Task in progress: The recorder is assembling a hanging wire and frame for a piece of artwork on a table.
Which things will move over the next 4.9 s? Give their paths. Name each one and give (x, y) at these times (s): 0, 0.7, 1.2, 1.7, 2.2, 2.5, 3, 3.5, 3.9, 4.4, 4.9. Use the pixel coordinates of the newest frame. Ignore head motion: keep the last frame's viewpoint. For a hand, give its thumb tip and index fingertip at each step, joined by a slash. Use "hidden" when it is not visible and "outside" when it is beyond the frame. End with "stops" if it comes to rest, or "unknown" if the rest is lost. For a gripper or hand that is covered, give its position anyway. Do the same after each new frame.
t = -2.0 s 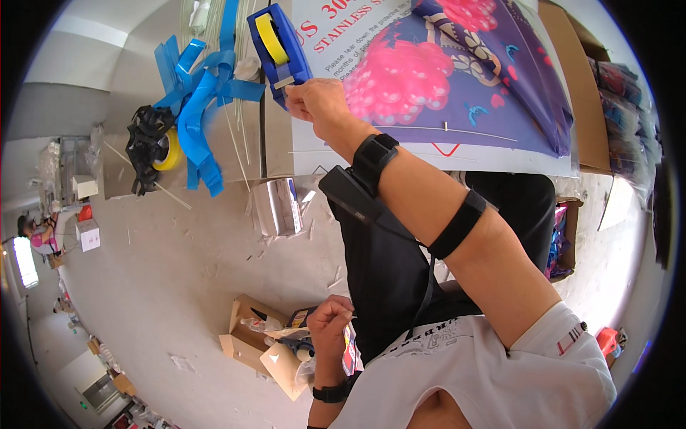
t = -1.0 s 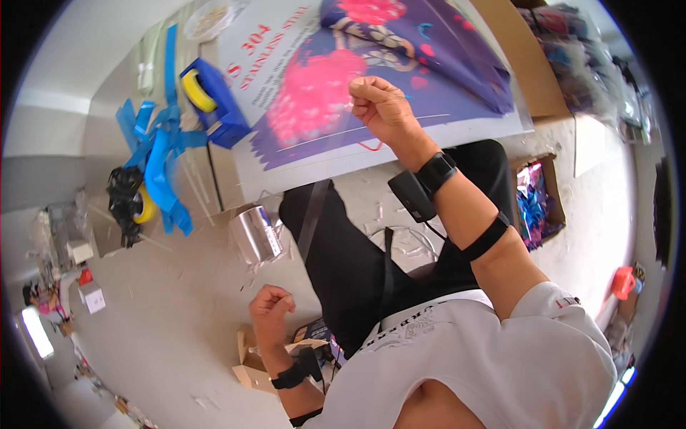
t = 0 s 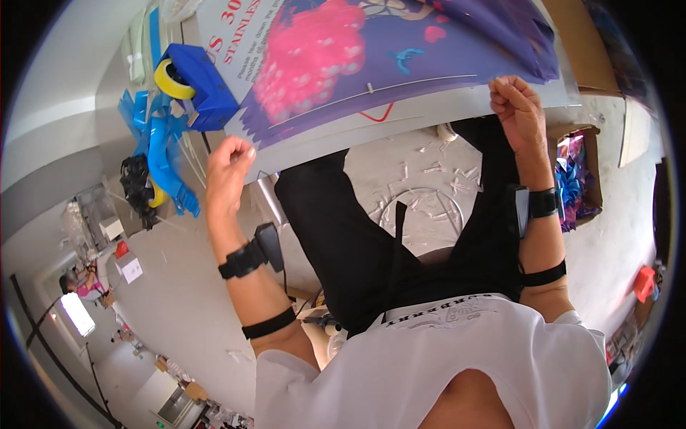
long clear tape strip: (370, 106) (371, 97) (369, 99) (366, 100) (364, 99) (365, 97) (374, 94) stops
left hand: (252, 153)/(251, 154) (263, 129)/(262, 131) (257, 134)/(256, 134) (254, 132)/(254, 135) (255, 133)/(254, 135) (254, 133)/(253, 135) (262, 128)/(260, 130) stops
right hand: (501, 81)/(499, 84) (486, 71)/(490, 73) (475, 77)/(483, 79) (475, 82)/(482, 87) (472, 76)/(479, 84) (472, 76)/(479, 83) (477, 76)/(486, 82) stops

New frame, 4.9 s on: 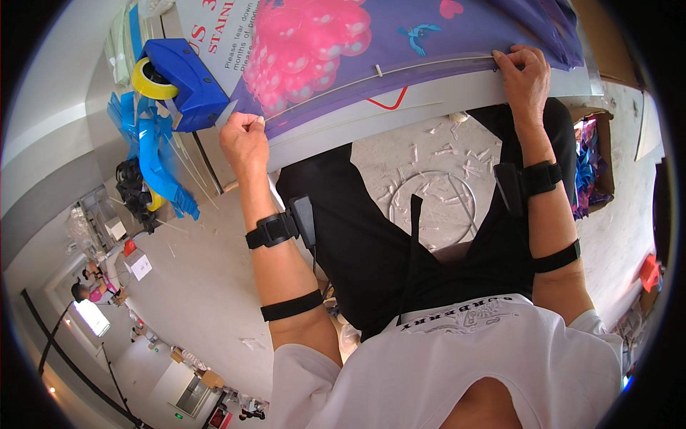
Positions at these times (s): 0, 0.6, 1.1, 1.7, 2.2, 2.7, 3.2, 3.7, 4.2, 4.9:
short clear tape piece: hidden hidden hidden hidden hidden hidden hidden hidden (198, 120) (378, 64)
short clear tape piece: hidden hidden hidden hidden (194, 110) (199, 109) hidden hidden hidden (341, 63)
left hand: (260, 117)/(257, 121) (256, 123)/(250, 129) (388, 114)/(362, 73) (192, 136)/(185, 133) (183, 112)/(183, 114) (201, 112)/(208, 111) (207, 122)/(206, 125) (179, 107)/(173, 107) (202, 121)/(194, 126) (354, 73)/(339, 62)
right hand: (497, 53)/(507, 59) (504, 51)/(513, 49) (395, 113)/(386, 65) (469, 76)/(497, 43) (476, 76)/(496, 48) (475, 80)/(489, 52) (474, 79)/(486, 51) (473, 78)/(486, 50) (475, 79)/(487, 50) (481, 83)/(493, 60)

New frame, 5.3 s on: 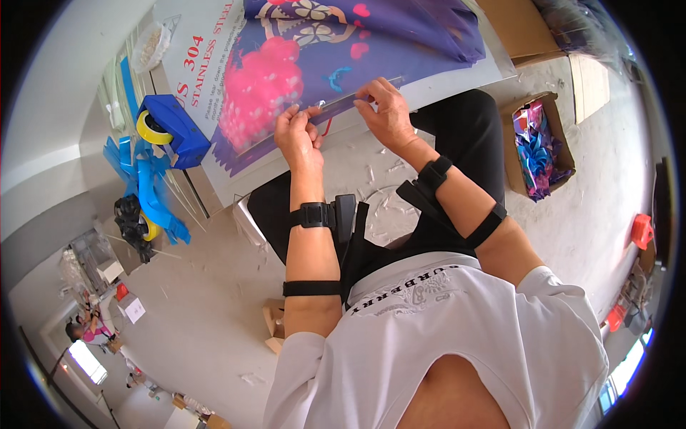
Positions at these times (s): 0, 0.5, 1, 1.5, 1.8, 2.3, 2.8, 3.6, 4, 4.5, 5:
thin rod with white connector: (322, 106) (322, 106) (322, 106) (322, 106) (322, 106) (322, 106) (322, 106) (322, 106) (322, 106) (322, 106) (298, 69)
short clear tape piece: (296, 107) (298, 106) (295, 103) (289, 113) (299, 117) (305, 117) (305, 121) hidden hidden hidden hidden
left hand: (304, 112)/(297, 106) (303, 112)/(299, 106) (306, 110)/(297, 101) (292, 123)/(290, 115) (294, 125)/(299, 117) (296, 125)/(301, 118) (298, 125)/(303, 116) (307, 131)/(291, 108) (303, 138)/(274, 121) (233, 155)/(229, 151) (203, 143)/(210, 141)
right hand: (360, 103)/(363, 97) (341, 101)/(345, 95) (328, 108)/(337, 97) (320, 100)/(338, 93) (317, 95)/(338, 94) (319, 110)/(338, 96) (315, 118)/(328, 107) (328, 118)/(323, 95) (349, 129)/(343, 86) (354, 124)/(350, 82) (384, 65)/(385, 60)

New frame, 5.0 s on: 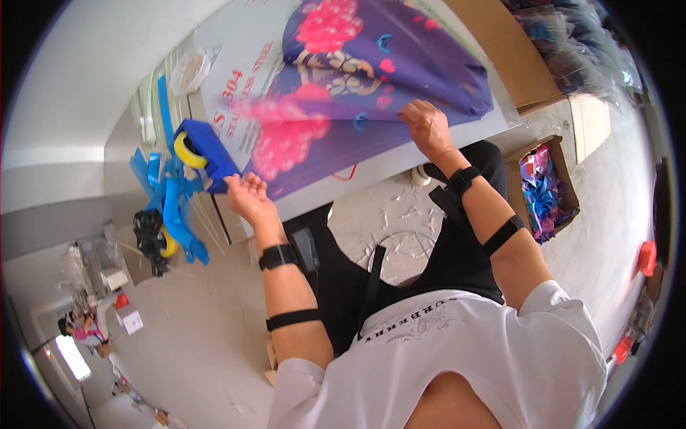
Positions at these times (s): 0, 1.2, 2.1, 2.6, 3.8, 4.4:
purple printed kite sheet: (343, 99) (413, 52) stops
thin rod with white connector: hidden (394, 7) (322, 151) (319, 155) (328, 150) (335, 149)
left hand: (234, 174)/(240, 173) (308, 176)/(290, 163) (314, 160)/(312, 154) (315, 159)/(315, 155) (322, 153)/(323, 151) (330, 151)/(331, 147)
right hand: (403, 118)/(404, 113) (452, 45)/(451, 47) (391, 133)/(393, 131) (382, 132)/(383, 132) (376, 130)/(378, 128) (374, 130)/(377, 129)

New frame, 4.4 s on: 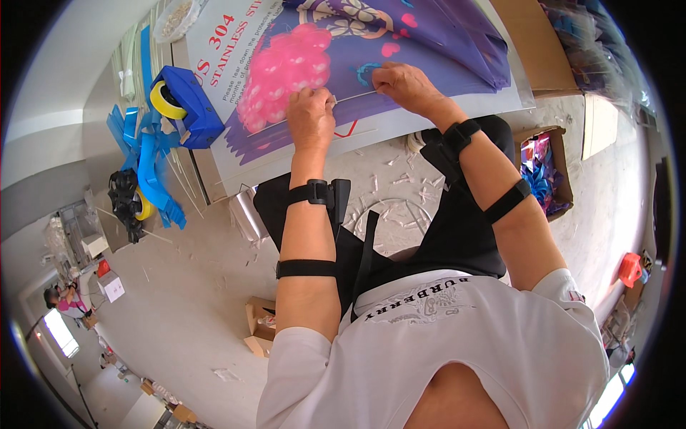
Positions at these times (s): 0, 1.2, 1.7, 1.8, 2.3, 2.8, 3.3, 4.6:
right hand: (381, 86)/(383, 85) (368, 97)/(365, 90) (361, 94)/(359, 88) (364, 94)/(362, 88) (369, 93)/(367, 88) (376, 91)/(372, 86) stops

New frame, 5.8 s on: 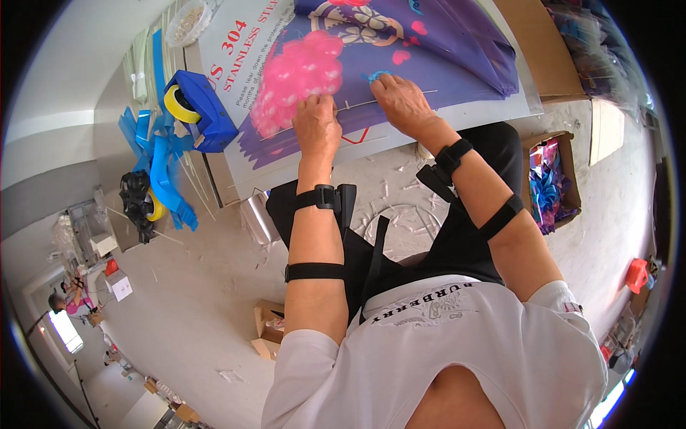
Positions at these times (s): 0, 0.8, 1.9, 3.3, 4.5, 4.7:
plain thin white rod: hidden hidden (275, 199) (292, 153) hidden hidden
long clear tape strip: hidden hidden (198, 145) (282, 261) (255, 213) (271, 234)
left hand: (329, 112)/(331, 109) (208, 156)/(207, 156) (203, 148)/(201, 163) (305, 303)/(306, 307) (317, 314)/(316, 316) (318, 320)/(316, 320)
right hand: (384, 96)/(381, 92) (360, 158)/(358, 154) (318, 239)/(323, 242) (316, 144)/(318, 138) (217, 136)/(223, 137) (229, 153)/(232, 153)

